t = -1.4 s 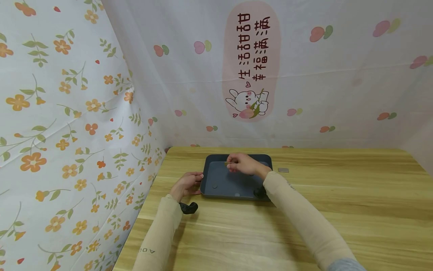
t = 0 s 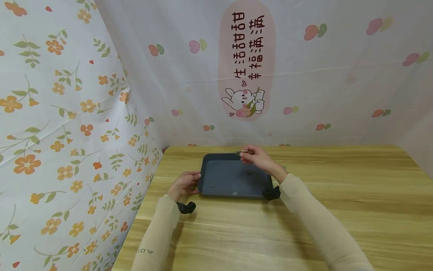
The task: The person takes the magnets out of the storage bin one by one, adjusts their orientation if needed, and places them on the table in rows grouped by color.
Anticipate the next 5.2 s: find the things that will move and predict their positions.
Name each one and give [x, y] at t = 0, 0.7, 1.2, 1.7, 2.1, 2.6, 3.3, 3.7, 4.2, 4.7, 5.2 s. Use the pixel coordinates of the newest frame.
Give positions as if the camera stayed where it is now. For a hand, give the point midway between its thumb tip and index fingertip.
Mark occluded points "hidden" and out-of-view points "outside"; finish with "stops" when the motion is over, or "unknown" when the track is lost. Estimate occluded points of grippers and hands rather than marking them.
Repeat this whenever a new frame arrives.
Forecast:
rectangular silver magnet: [242, 151] [262, 146] [273, 146] [285, 147] [294, 150] [301, 154] [307, 159] [308, 164] [307, 169] stops
right hand: [242, 154] [263, 148] [275, 148] [287, 148] [297, 151] [304, 154] [310, 159] [311, 165] [311, 171] stops

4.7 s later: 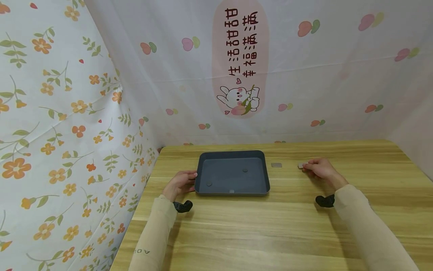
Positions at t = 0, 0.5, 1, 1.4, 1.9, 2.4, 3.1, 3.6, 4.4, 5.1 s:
right hand: [306, 167] [307, 167] [308, 166] [308, 167] [308, 168] [308, 167] [309, 168] [309, 168] [302, 158] [271, 154]

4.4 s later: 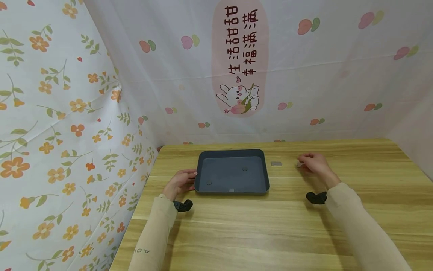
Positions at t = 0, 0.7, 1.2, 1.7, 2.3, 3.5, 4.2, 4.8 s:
right hand: [301, 157] [271, 153] [245, 171] [236, 181] [234, 188] [233, 188] stops

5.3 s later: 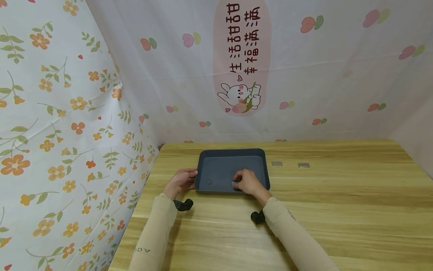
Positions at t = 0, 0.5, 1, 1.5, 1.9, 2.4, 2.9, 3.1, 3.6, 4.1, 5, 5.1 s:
round silver magnet: [235, 184] [235, 184] [233, 183] [233, 184] [233, 184] [233, 183] [233, 182] [232, 181] [233, 181] [233, 179] stops

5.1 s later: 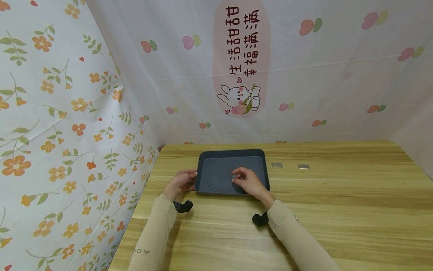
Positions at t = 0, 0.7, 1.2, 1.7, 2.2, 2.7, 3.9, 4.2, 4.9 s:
round silver magnet: [234, 177] [235, 178] [235, 176] [235, 175] [237, 175] [241, 173] [262, 166] [267, 165] [274, 168]
right hand: [234, 178] [235, 180] [235, 178] [235, 177] [238, 176] [241, 175] [262, 167] [267, 166] [275, 169]

